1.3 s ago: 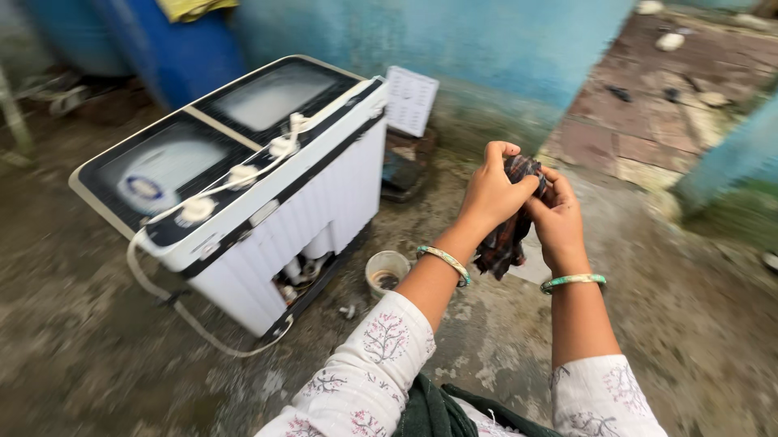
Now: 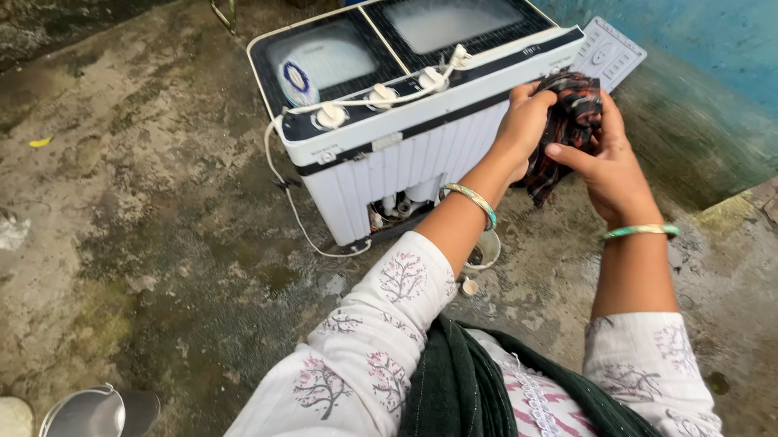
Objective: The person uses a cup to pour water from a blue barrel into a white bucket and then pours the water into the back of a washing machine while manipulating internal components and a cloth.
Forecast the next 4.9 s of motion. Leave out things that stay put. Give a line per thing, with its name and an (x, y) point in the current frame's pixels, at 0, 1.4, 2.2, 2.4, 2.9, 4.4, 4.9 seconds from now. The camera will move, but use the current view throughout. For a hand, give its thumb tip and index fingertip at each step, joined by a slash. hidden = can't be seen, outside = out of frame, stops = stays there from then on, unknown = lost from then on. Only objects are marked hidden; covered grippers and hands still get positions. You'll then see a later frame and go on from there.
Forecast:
dark orange plaid cloth: (565, 127) (440, 193) (451, 224) (448, 219) (464, 230) (456, 248) (452, 214)
left hand: (552, 97)/(548, 91) (441, 164)/(448, 167) (408, 225)/(387, 198) (431, 255)/(417, 220) (458, 268)/(420, 226) (449, 279)/(408, 249) (459, 246)/(417, 224)
right hand: (556, 151)/(586, 91) (444, 194)/(456, 162) (453, 214)/(468, 198) (445, 221)/(456, 206) (465, 228)/(468, 213) (462, 243)/(462, 229) (455, 211)/(457, 200)

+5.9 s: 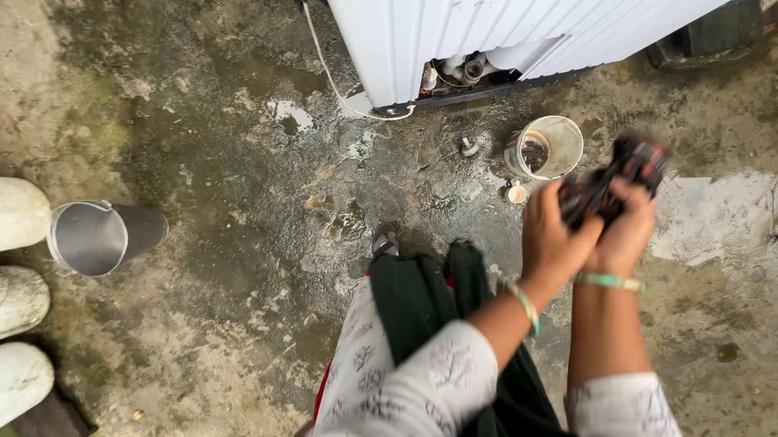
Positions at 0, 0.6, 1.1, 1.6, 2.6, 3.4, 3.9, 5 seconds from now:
dark orange plaid cloth: (617, 180) (497, 171) (496, 111) (485, 123) (479, 111) (490, 103) (474, 79) (470, 75)
left hand: (596, 219)/(561, 180) (492, 193)/(483, 184) (485, 103)/(488, 97) (482, 107)/(485, 109) (468, 77)/(463, 73) (460, 70)/(459, 59) (456, 59)/(461, 56) (451, 61)/(459, 57)
right hand: (618, 184)/(622, 166) (502, 173)/(508, 159) (495, 110)/(504, 96) (486, 106)/(491, 98) (471, 107)/(469, 85) (488, 79)/(495, 68) (472, 66)/(484, 49) (459, 60)/(464, 49)

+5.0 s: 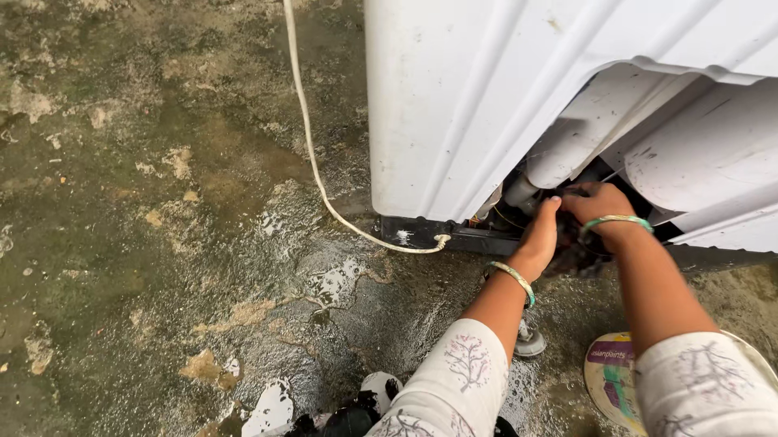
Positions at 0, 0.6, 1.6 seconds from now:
dark orange plaid cloth: (576, 233) (573, 224) (563, 199)
left hand: (555, 198)/(558, 202) (544, 199)/(550, 206) (530, 206)/(535, 199)
right hand: (564, 203)/(571, 192) (578, 231)/(576, 202) (568, 199)/(588, 176)

